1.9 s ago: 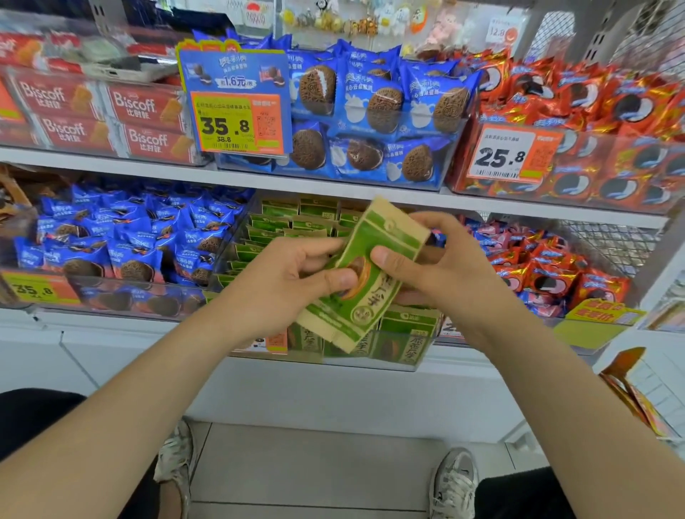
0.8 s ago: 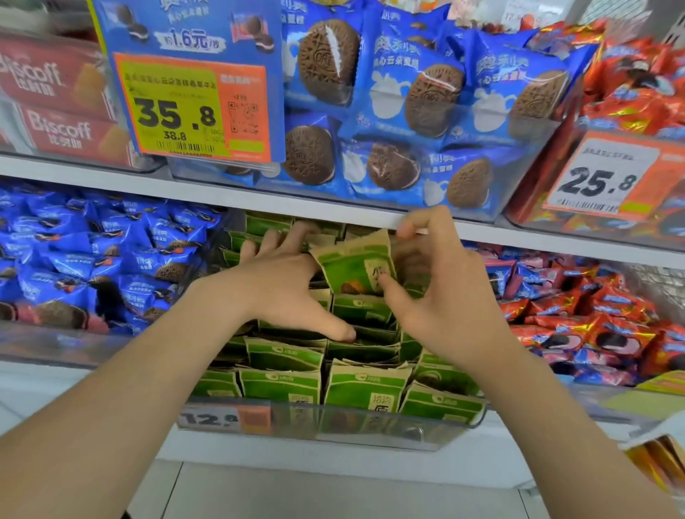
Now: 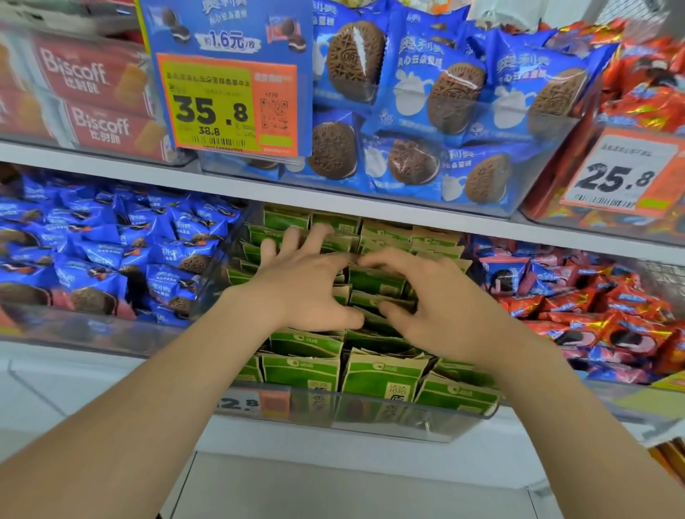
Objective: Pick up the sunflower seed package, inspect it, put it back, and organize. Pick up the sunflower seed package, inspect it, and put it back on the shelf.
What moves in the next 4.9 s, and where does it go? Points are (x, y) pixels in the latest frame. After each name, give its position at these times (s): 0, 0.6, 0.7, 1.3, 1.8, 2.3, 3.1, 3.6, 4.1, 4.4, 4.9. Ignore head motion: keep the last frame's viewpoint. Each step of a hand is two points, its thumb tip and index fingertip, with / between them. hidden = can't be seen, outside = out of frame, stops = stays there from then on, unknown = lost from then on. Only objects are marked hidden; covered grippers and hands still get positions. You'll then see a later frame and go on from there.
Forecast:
green sunflower seed packet: hidden hidden hidden hidden (375, 269) (418, 276) (389, 307) (382, 338) (396, 362) (398, 366) (398, 278)
left hand: (362, 318)/(361, 257) (373, 307)/(372, 296) (364, 297)/(364, 303) (389, 285)/(367, 259) (356, 282)/(373, 281) (360, 233)/(381, 226) (348, 282)/(338, 260) (405, 281)/(353, 310) (380, 302)/(388, 340) (384, 299)/(390, 340) (391, 289)/(384, 331)
right hand: (379, 298)/(356, 258) (385, 277)/(375, 267) (379, 271)/(373, 260) (387, 264)/(388, 289) (397, 274)/(391, 278) (485, 228)/(474, 217) (432, 284)/(433, 295) (399, 320)/(423, 293) (415, 303)/(403, 329) (423, 304)/(405, 330) (406, 309)/(413, 362)

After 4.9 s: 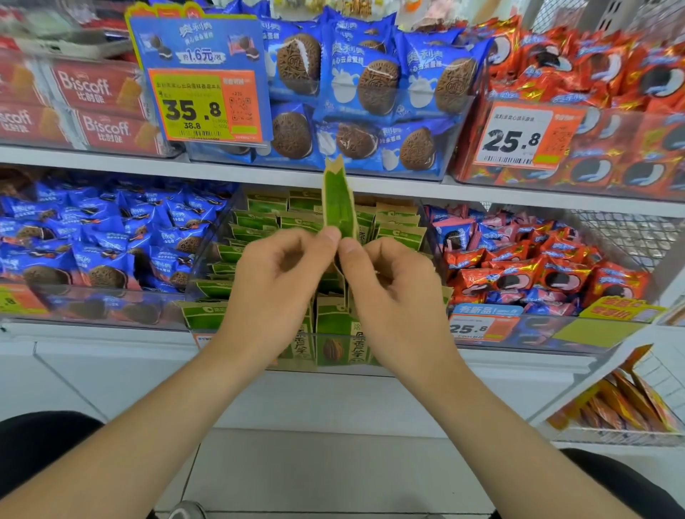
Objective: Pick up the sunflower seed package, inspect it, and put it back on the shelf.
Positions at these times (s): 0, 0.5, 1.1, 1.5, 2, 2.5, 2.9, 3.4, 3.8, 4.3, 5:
green sunflower seed packet: (339, 223) (343, 234) (357, 229) (347, 226) (360, 228) (351, 297) (340, 296) (373, 306) (384, 287) (418, 202) (356, 223)
left hand: (333, 229)/(335, 267) (345, 273)/(337, 294) (324, 273)/(319, 249) (353, 273)/(341, 267) (358, 286)/(351, 268) (358, 263)/(336, 249) (337, 254)/(335, 271) (352, 318)/(371, 315) (371, 310)/(378, 294) (335, 222)/(327, 248) (347, 265)/(334, 217)
right hand: (346, 244)/(355, 284) (356, 247)/(355, 278) (395, 247)/(362, 244) (381, 242)/(372, 253) (380, 243)/(365, 252) (368, 241)/(373, 266) (375, 236)/(372, 227) (388, 285)/(400, 274) (393, 304)/(396, 258) (423, 215)/(453, 182) (370, 225)/(369, 211)

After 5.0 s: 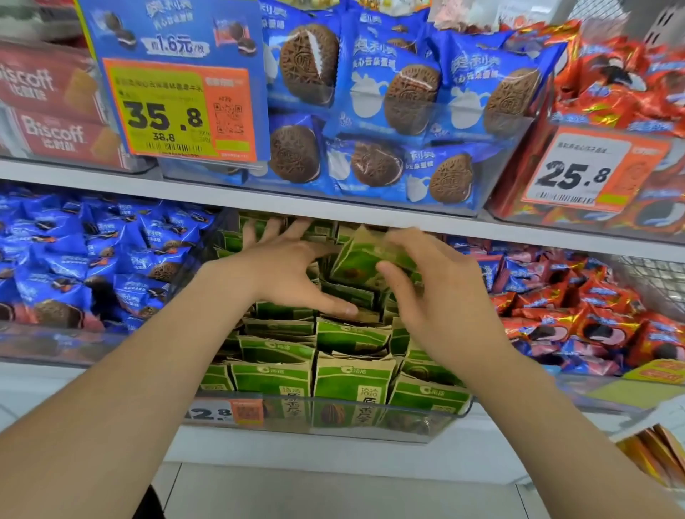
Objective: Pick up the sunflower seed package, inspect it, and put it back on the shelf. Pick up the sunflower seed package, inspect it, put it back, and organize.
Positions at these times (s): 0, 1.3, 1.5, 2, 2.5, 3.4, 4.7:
green sunflower seed packet: hidden hidden hidden (353, 252) (393, 265) (376, 357) (393, 273)
left hand: (354, 308)/(339, 243) (345, 299)/(321, 275) (348, 295)/(341, 264) (328, 282)/(346, 275) (301, 275)/(322, 270) (399, 283)/(366, 305) (369, 333)/(374, 336)
right hand: (386, 265)/(386, 248) (361, 279)/(362, 286) (357, 259)/(357, 269) (362, 272)/(357, 266) (443, 247)/(438, 246) (404, 276)/(383, 299) (412, 300)/(389, 329)

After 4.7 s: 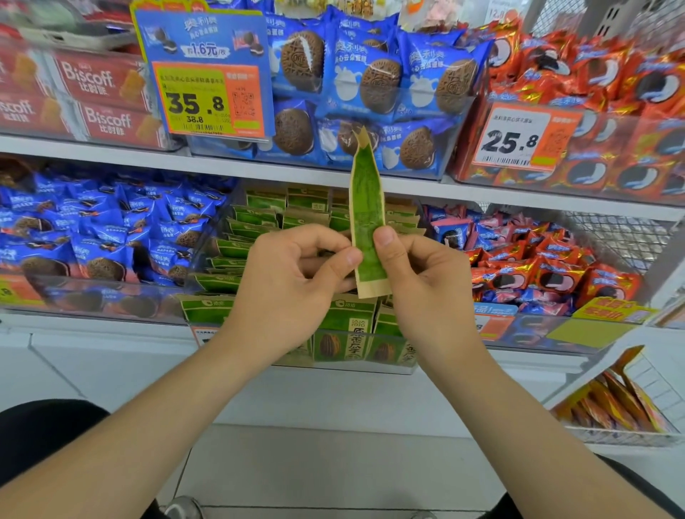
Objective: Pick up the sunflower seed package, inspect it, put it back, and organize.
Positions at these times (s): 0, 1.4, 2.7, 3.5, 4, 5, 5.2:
green sunflower seed packet: (368, 214) (362, 209) (376, 286) (349, 230) hidden hidden hidden
left hand: (352, 259)/(355, 261) (362, 258)/(347, 218) (356, 276)/(362, 292) (343, 254)/(337, 264) (343, 245)/(325, 257) (331, 223)/(336, 211) (330, 232)/(330, 243)
right hand: (383, 234)/(367, 259) (377, 247)/(370, 244) (397, 230)/(416, 237) (357, 230)/(359, 208) (357, 245)/(332, 220) (350, 237)/(350, 242) (338, 226)/(344, 233)

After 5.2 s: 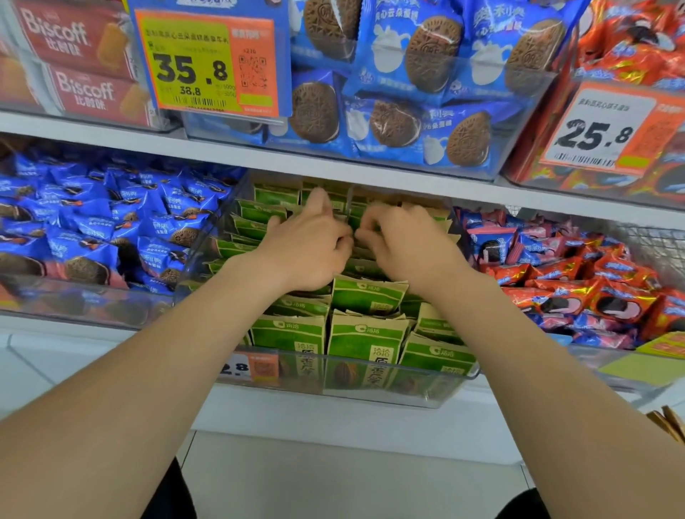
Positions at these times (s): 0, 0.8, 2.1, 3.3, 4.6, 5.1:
green sunflower seed packet: hidden (366, 234) (394, 330) (414, 248) (410, 245) (398, 334)
left hand: (349, 237)/(348, 249) (337, 227)/(345, 215) (383, 236)/(395, 275) (384, 299)/(380, 302) (415, 340)/(402, 269) (425, 286)/(381, 240)
right hand: (359, 230)/(366, 238) (394, 241)/(372, 223) (425, 228)/(424, 298) (447, 252)/(428, 266) (435, 283)/(425, 282) (429, 270)/(423, 283)

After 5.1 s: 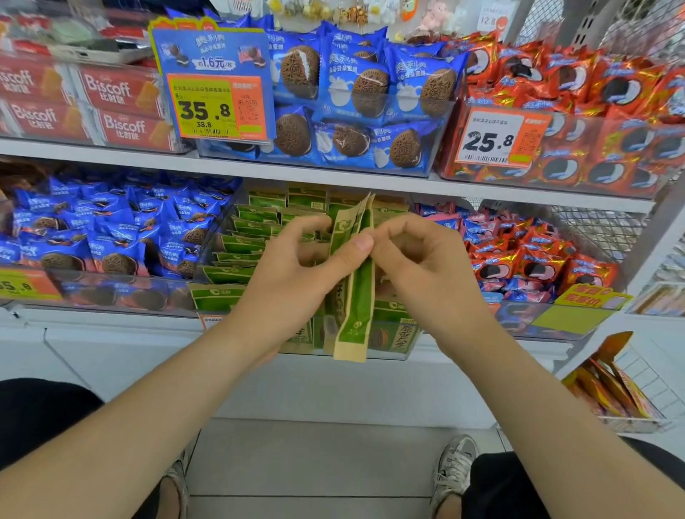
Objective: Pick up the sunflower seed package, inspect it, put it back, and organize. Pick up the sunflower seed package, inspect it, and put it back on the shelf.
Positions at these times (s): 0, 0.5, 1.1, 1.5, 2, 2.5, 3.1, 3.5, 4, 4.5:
green sunflower seed packet: (354, 278) (353, 288) (362, 313) (374, 258) (357, 199) (341, 215) (334, 227) hidden hidden hidden
left hand: (364, 240)/(341, 219) (346, 249)/(357, 264) (360, 291)/(365, 297) (338, 269)/(349, 277) (337, 231)/(335, 201) (314, 234)/(313, 217) (321, 243)/(310, 214) (320, 246)/(309, 222) (321, 245)/(311, 217) (294, 189)/(302, 200)
right hand: (372, 235)/(370, 244) (375, 242)/(355, 248) (369, 259)/(400, 261) (377, 264)/(378, 243) (365, 215)/(371, 188) (364, 218)/(360, 205) (343, 224)/(339, 207) (351, 209)/(350, 207) (358, 219)/(349, 208) (386, 159)/(381, 153)

